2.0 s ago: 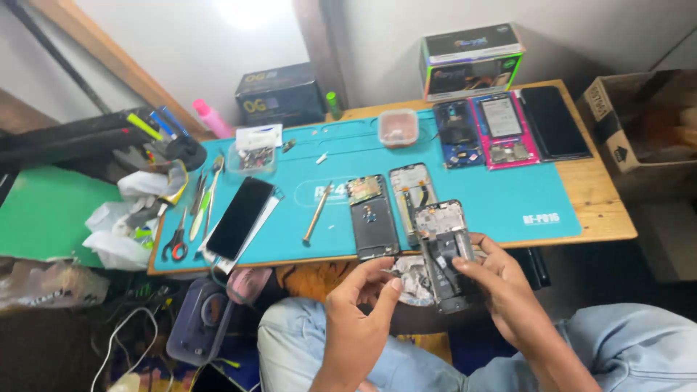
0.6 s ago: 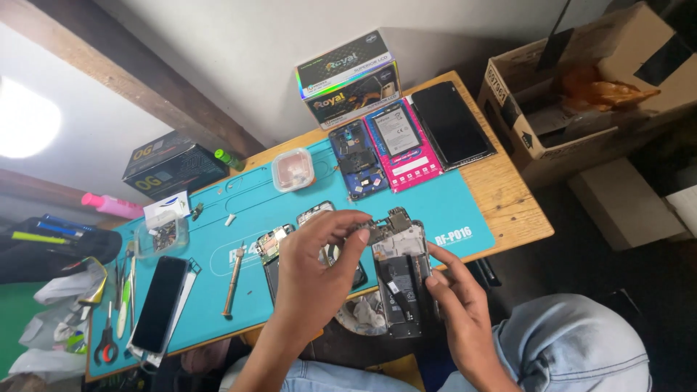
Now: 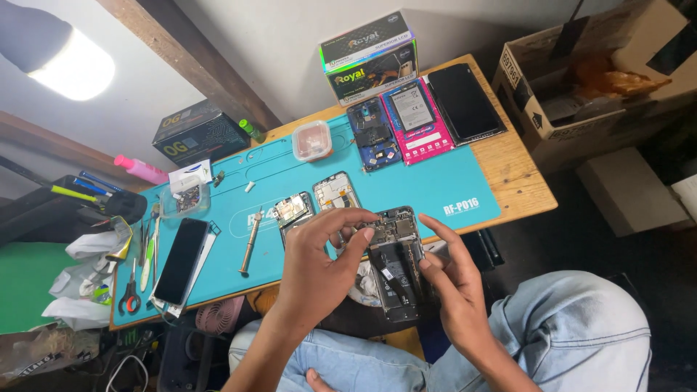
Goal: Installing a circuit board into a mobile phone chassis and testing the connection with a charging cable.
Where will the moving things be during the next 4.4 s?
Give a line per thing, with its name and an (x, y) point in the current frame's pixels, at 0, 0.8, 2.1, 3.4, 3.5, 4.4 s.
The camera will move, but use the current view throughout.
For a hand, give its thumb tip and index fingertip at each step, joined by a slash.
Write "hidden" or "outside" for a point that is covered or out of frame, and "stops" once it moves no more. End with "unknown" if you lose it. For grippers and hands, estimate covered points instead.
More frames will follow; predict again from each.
opened black phone chassis with battery: (400, 265) (399, 266) (394, 265) (403, 280) stops
circuit board with metal shields: (393, 228) (389, 231) (387, 232) (398, 248) stops
left hand: (370, 229)/(378, 222) (368, 229)/(374, 223) (367, 233)/(368, 219) (386, 270)/(384, 251) (388, 271)/(386, 255) (389, 275)/(387, 254)
right hand: (424, 258)/(421, 215) (422, 261)/(416, 223) (422, 268)/(427, 222) (396, 266)/(399, 243) stops

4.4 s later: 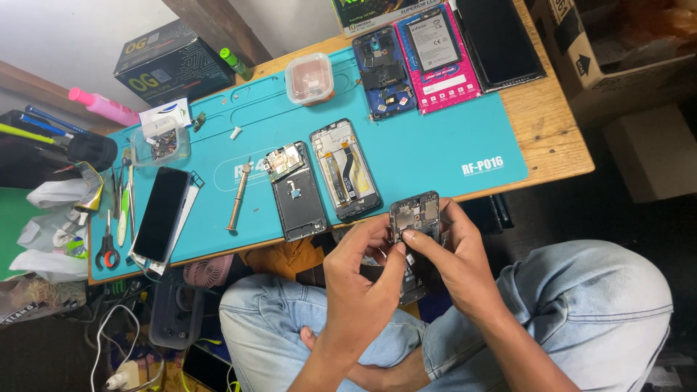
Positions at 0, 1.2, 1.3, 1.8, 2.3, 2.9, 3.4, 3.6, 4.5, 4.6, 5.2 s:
opened black phone chassis with battery: (417, 248) (350, 194) (349, 198) (341, 211) (341, 212) (344, 213) (336, 215) (336, 215) (339, 211) stops
circuit board with metal shields: (415, 213) (341, 166) (339, 169) (330, 176) (332, 179) (336, 179) (327, 180) (327, 181) (331, 181) stops
left hand: (399, 245)/(397, 221) (324, 187)/(326, 175) (324, 186)/(326, 170) (316, 183)/(319, 175) (316, 188)/(318, 179) (317, 191)/(319, 185) (313, 188)/(316, 180) (313, 189)/(316, 178) (330, 200)/(330, 200) (330, 198)/(330, 200) (326, 200)/(323, 198)
right hand: (407, 232)/(411, 212) (334, 181)/(343, 161) (329, 189)/(337, 163) (350, 186)/(340, 160) (351, 184)/(339, 168) (356, 186)/(342, 182) (335, 207)/(332, 162) (336, 209)/(333, 165) (346, 203)/(345, 167) (344, 200)/(338, 170) (347, 194)/(340, 171)

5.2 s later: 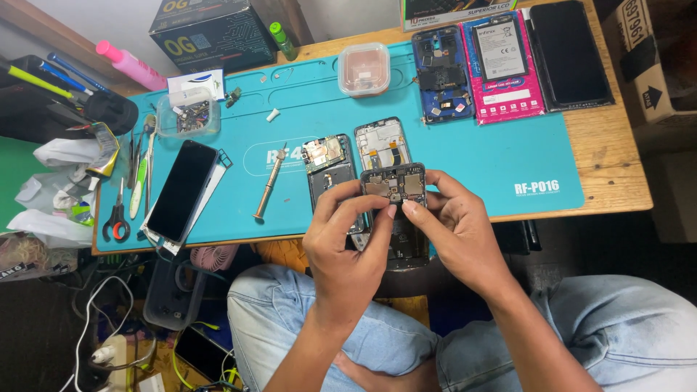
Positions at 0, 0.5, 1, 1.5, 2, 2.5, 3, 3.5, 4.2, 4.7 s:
opened black phone chassis with battery: (397, 218) (396, 218) (400, 220) (402, 218) (390, 221) (390, 215) (399, 209) stops
circuit board with metal shields: (394, 185) (393, 186) (399, 189) (405, 178) (394, 174) (394, 168) hidden hidden hidden hidden
left hand: (386, 206)/(385, 203) (385, 206)/(383, 206) (392, 211)/(390, 210) (374, 206)/(350, 184) (363, 213)/(411, 221) (376, 213)/(383, 183) (417, 233)/(382, 167) (428, 230)/(382, 160) stops
right hand: (406, 202)/(397, 175) (402, 203)/(396, 178) (408, 202)/(403, 181) (407, 204)/(409, 173) (406, 211)/(415, 164) (417, 215)/(400, 175) (429, 211)/(416, 182) (426, 220)/(423, 182) stops

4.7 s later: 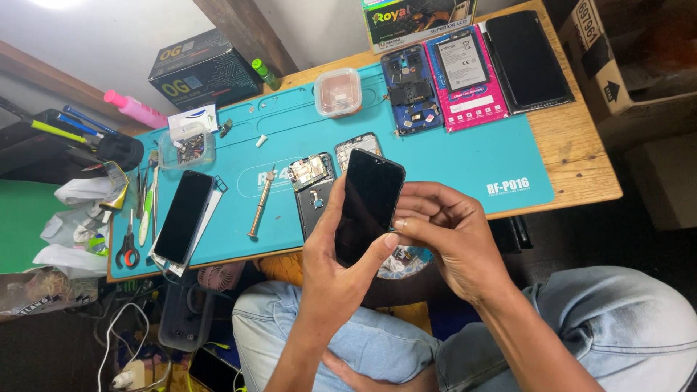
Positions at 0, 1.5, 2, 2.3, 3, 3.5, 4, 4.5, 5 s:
opened black phone chassis with battery: (367, 211) (366, 209) (365, 208) (363, 213) (352, 229) (353, 240) (355, 244) stops
left hand: (392, 233)/(348, 171) (390, 232)/(350, 171) (387, 228)/(352, 170) (394, 236)/(343, 182) (365, 213)/(331, 163) (375, 215)/(345, 165) (377, 227)/(355, 169) (378, 230)/(357, 175) (381, 231)/(360, 176)
right hand: (396, 223)/(396, 192) (397, 222)/(398, 193) (394, 220)/(392, 187) (391, 219)/(391, 191) (376, 232)/(373, 206) (383, 231)/(369, 209) (382, 249)/(379, 223) (382, 255)/(389, 230) (384, 255)/(391, 230)

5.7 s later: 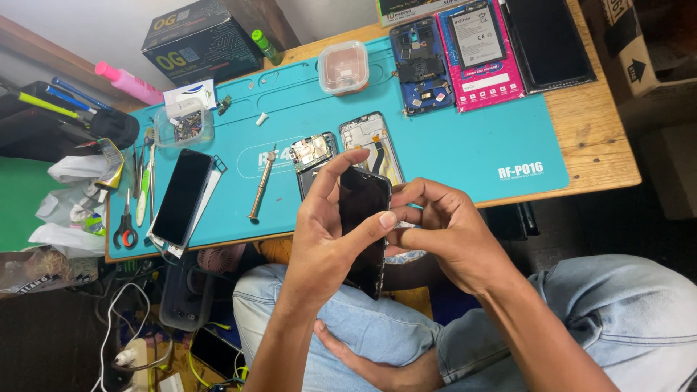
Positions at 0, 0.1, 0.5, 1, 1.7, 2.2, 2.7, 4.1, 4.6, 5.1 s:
opened black phone chassis with battery: (364, 230) (363, 230) (361, 231) (358, 232) (357, 230) (359, 222) (366, 211) stops
left hand: (393, 213)/(369, 155) (394, 213)/(368, 154) (392, 213)/(368, 158) (385, 213)/(360, 160) (383, 212)/(356, 157) (390, 207)/(362, 154) (399, 199)/(377, 148) stops
right hand: (394, 238)/(400, 213) (398, 239)/(400, 212) (392, 237)/(398, 212) (386, 235)/(395, 215) (385, 233)/(392, 215) (389, 226)/(398, 208) (401, 217)/(407, 200) stops

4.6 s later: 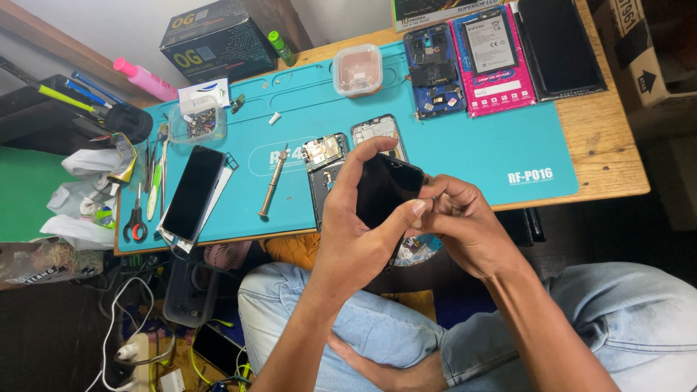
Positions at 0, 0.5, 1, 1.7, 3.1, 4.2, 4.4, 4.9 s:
opened black phone chassis with battery: (382, 208) (381, 208) (378, 210) (369, 236) (385, 236) (391, 238) stops
left hand: (417, 196)/(396, 145) (413, 197)/(394, 146) (412, 198)/(389, 148) (354, 199)/(392, 160) (369, 203)/(351, 175) (372, 210)/(345, 180) (371, 210)/(361, 193) (373, 209)/(364, 193)
right hand: (413, 217)/(420, 202) (413, 218)/(419, 201) (410, 217)/(417, 203) (391, 222)/(368, 203) (400, 204)/(394, 201) (401, 203)/(396, 200) (398, 213)/(394, 198) (394, 216)/(390, 202)

